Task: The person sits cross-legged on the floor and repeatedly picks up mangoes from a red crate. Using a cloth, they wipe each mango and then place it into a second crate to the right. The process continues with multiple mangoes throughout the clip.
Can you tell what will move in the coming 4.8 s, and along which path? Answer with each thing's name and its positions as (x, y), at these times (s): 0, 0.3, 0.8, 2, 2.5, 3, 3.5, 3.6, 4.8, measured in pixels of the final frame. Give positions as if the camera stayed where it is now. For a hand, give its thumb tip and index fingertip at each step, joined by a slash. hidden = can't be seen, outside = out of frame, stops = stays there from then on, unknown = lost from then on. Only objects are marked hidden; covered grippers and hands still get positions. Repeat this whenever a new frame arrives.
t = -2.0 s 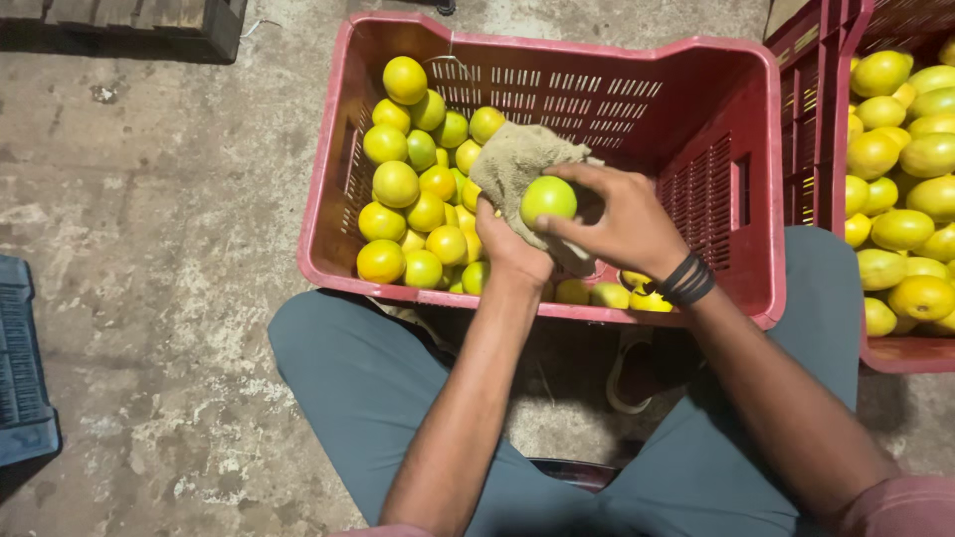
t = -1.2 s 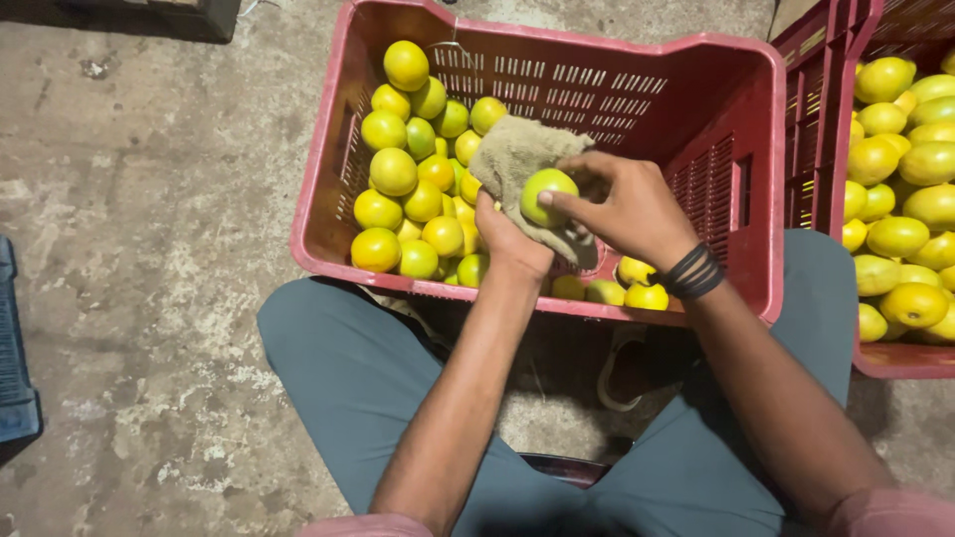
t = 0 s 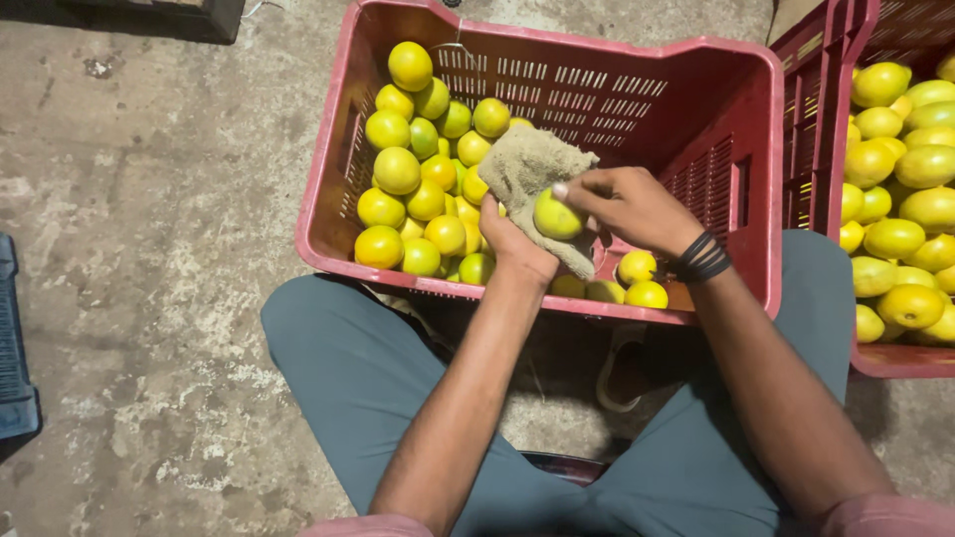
beige wiping cloth: (531, 173) (513, 171) (509, 168) (523, 189) (523, 190) (524, 189) (532, 193) (530, 191) (530, 174)
green mango: (558, 213) (549, 194) (551, 190) (667, 153) (927, 206) stops
yellow mango: (637, 267) (637, 267) (637, 267) (637, 267) (637, 267) (643, 271) (647, 273) (634, 267) (574, 195)
left hand: (491, 188)/(531, 158) (480, 194)/(523, 158) (476, 188)/(514, 150) (469, 191)/(502, 151) (466, 195)/(496, 153) (469, 195)/(500, 150) (474, 193)/(505, 152) (473, 192)/(504, 151) (489, 180)/(530, 147)
right hand: (560, 199)/(564, 196) (554, 219)/(552, 171) (542, 220)/(552, 168) (711, 143)/(676, 146) (731, 112)/(685, 133) (629, 298)/(617, 282) (632, 299)/(621, 287) (623, 276)/(619, 277) (583, 198)/(590, 166)

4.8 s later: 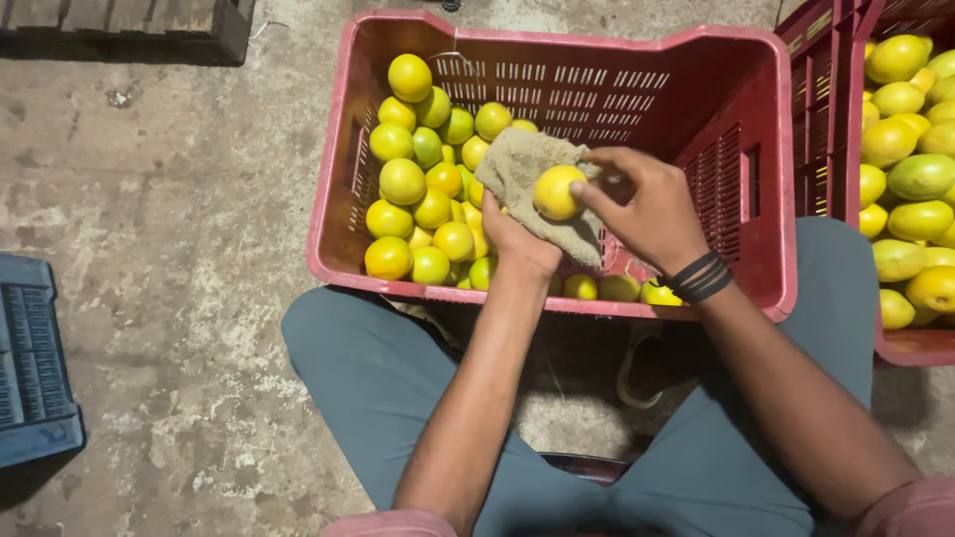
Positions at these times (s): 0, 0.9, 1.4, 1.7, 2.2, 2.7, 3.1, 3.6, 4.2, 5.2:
beige wiping cloth: (525, 173) (529, 164) (532, 168) (530, 144) (521, 149) (528, 151) (537, 148) (529, 150) (524, 158) (534, 162)
yellow mango: (560, 192) (561, 194) (555, 186) (535, 180) (532, 181) (535, 197) (547, 197) (545, 184) (555, 194) (556, 210)
left hand: (485, 182)/(523, 146) (496, 181)/(541, 153) (495, 174)/(544, 146) (495, 166)/(551, 142) (484, 167)/(550, 147) (486, 176)/(534, 152) (500, 172)/(547, 152) (505, 176)/(549, 152) (496, 174)/(536, 151) (489, 174)/(530, 146)
right hand: (575, 194)/(581, 162) (557, 215)/(562, 171) (582, 168)/(585, 162) (543, 209)/(548, 151) (538, 200)/(548, 149) (543, 214)/(558, 162) (538, 219)/(547, 168) (544, 210)/(554, 150) (554, 205)/(560, 156) (556, 190)/(565, 206)

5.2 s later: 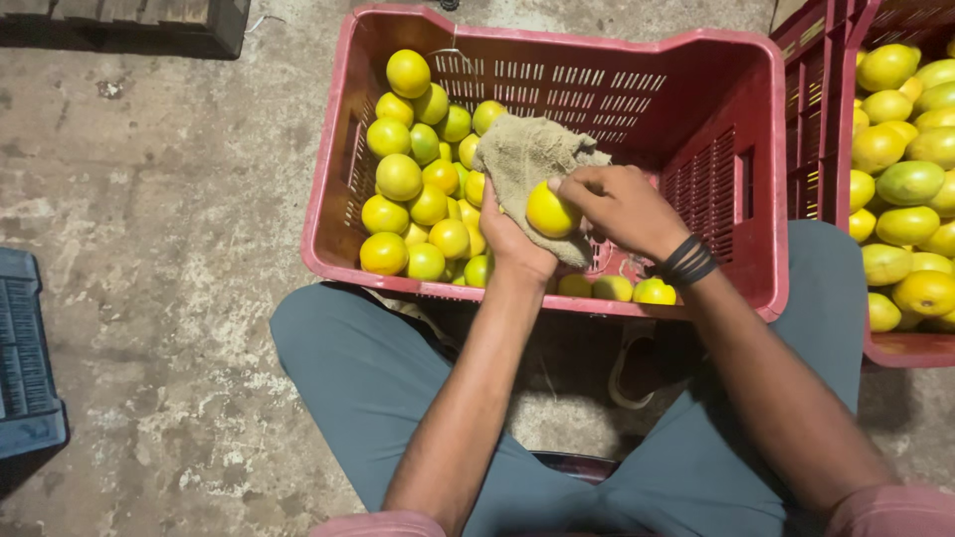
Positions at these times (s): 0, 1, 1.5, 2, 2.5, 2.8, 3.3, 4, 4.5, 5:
beige wiping cloth: (531, 161) (526, 160) (515, 162) (514, 173) (522, 165) (514, 163) (522, 191) (497, 208) (497, 211) (533, 185)
yellow mango: (552, 209) (552, 200) (542, 194) (547, 182) (544, 201) (543, 197) (723, 144) hidden hidden hidden
yellow mango: (489, 118) (489, 118) (489, 118) (489, 118) (489, 118) (489, 118) (489, 118) (489, 118) (507, 150) (620, 174)
left hand: (487, 173)/(528, 146) (493, 178)/(533, 154) (485, 180)/(528, 153) (478, 180)/(514, 146) (483, 177)/(514, 150) (482, 180)/(514, 151) (465, 184)/(494, 149) (443, 211)/(466, 167) (446, 213)/(466, 172) (470, 178)/(512, 150)
right hand: (553, 189)/(561, 206) (540, 218)/(550, 173) (547, 210)/(548, 164) (562, 186)/(557, 154) (559, 176)/(579, 226) (544, 223)/(548, 173) (743, 144)/(733, 139) (603, 117)/(604, 77) (510, 166)/(514, 159) (611, 204)/(622, 149)

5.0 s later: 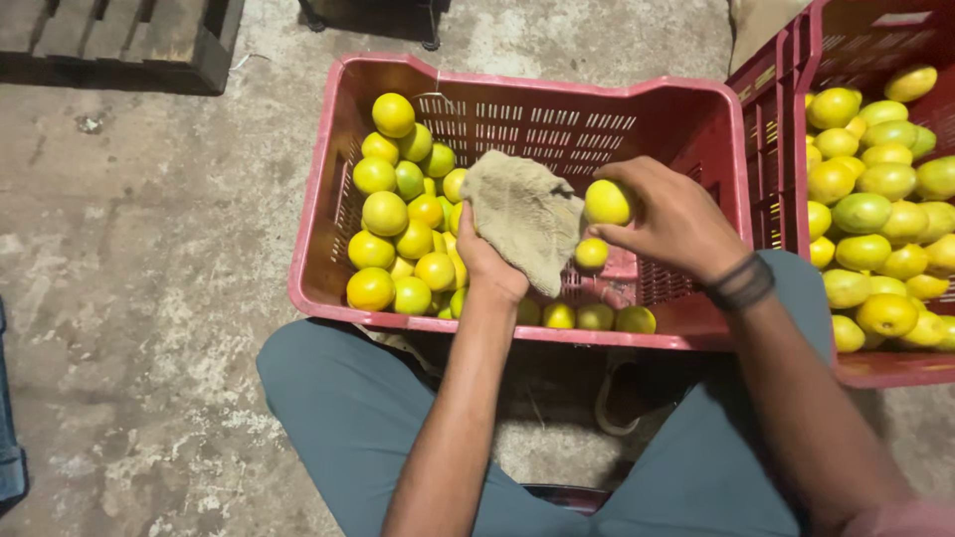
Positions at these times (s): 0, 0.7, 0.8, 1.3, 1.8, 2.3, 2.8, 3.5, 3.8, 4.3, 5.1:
beige wiping cloth: (522, 212) (521, 206) (518, 197) (515, 192) (509, 191) (500, 195) (508, 201) (519, 196) (506, 198) (510, 198) (512, 184)
yellow mango: (607, 203) (545, 243) (538, 227) (533, 229) (531, 226) (529, 224) (538, 244) (534, 253) (541, 221) stops
right hand: (598, 230)/(607, 180) (556, 247)/(557, 227) (560, 228)/(561, 213) (546, 240)/(545, 207) (533, 250)/(531, 204) (540, 236)/(547, 197) (539, 256)/(542, 232) (539, 251)/(544, 250) (542, 215)/(548, 195) (548, 221)/(553, 184) (534, 241)/(536, 191)

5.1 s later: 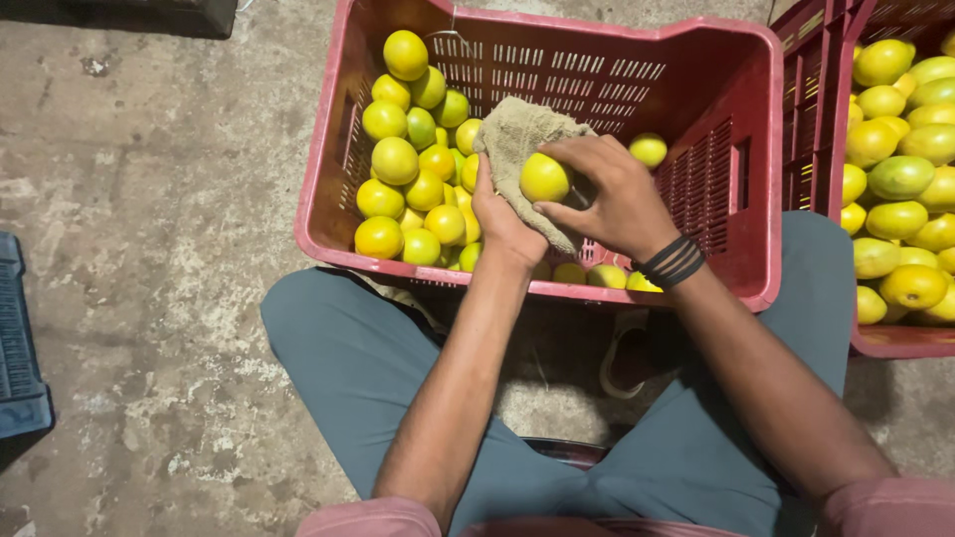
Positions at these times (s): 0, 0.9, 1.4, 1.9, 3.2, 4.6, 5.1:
beige wiping cloth: (522, 143) (525, 149) (522, 144) (520, 155) (525, 149) (536, 161) (537, 155)
yellow mango: (545, 178) (550, 186) (546, 182) (555, 177) (542, 190) (566, 176) (559, 196)
left hand: (481, 155)/(522, 128) (480, 155)/(524, 129) (482, 152)/(526, 127) (491, 159)/(529, 136) (487, 153)/(529, 130) (506, 153)/(547, 134) (504, 153)/(544, 135)
right hand: (543, 205)/(547, 149) (559, 191)/(560, 153) (556, 209)/(549, 154) (553, 209)/(557, 146) (549, 220)/(553, 155) (566, 205)/(569, 149) (562, 226)/(559, 165)

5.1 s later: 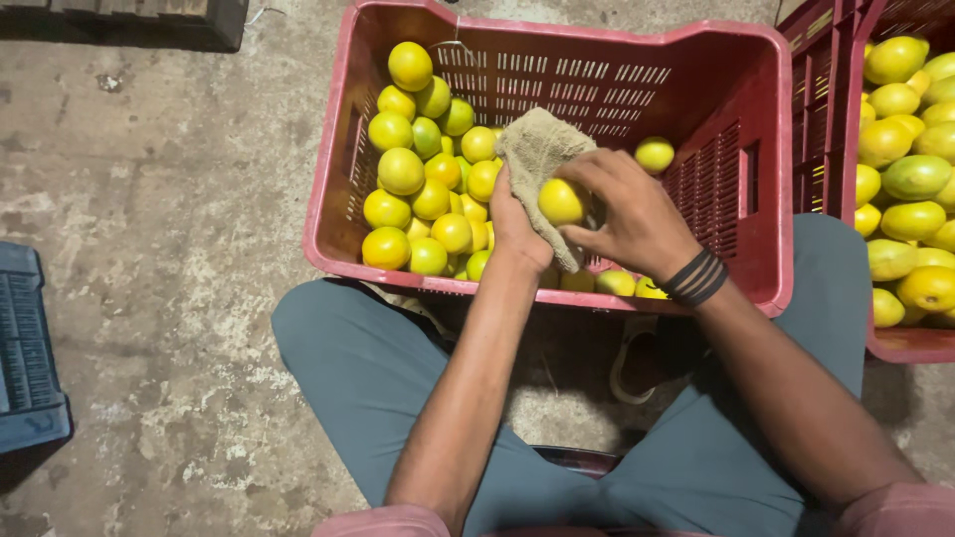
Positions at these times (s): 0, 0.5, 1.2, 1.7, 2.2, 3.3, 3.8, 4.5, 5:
beige wiping cloth: (540, 158) (552, 162) (556, 168) (557, 186) (540, 189) stops
yellow mango: (563, 200) (569, 203) (572, 204) (607, 157) hidden hidden hidden hidden hidden
yellow-green mango: (654, 154) (654, 154) (654, 154) (654, 154) (654, 154) (645, 180) (615, 144) (578, 200) (576, 191)
left hand: (507, 157)/(547, 139) (517, 155)/(562, 144) (525, 158)/(568, 145) (513, 158)/(559, 139) (487, 170)/(522, 144) (488, 167)/(523, 144) (492, 169)/(528, 148) (525, 177)/(560, 166) (522, 173)/(561, 166)
right hand: (566, 229)/(562, 169) (572, 232)/(565, 172) (572, 229)/(566, 172) (608, 187)/(613, 129) unknown

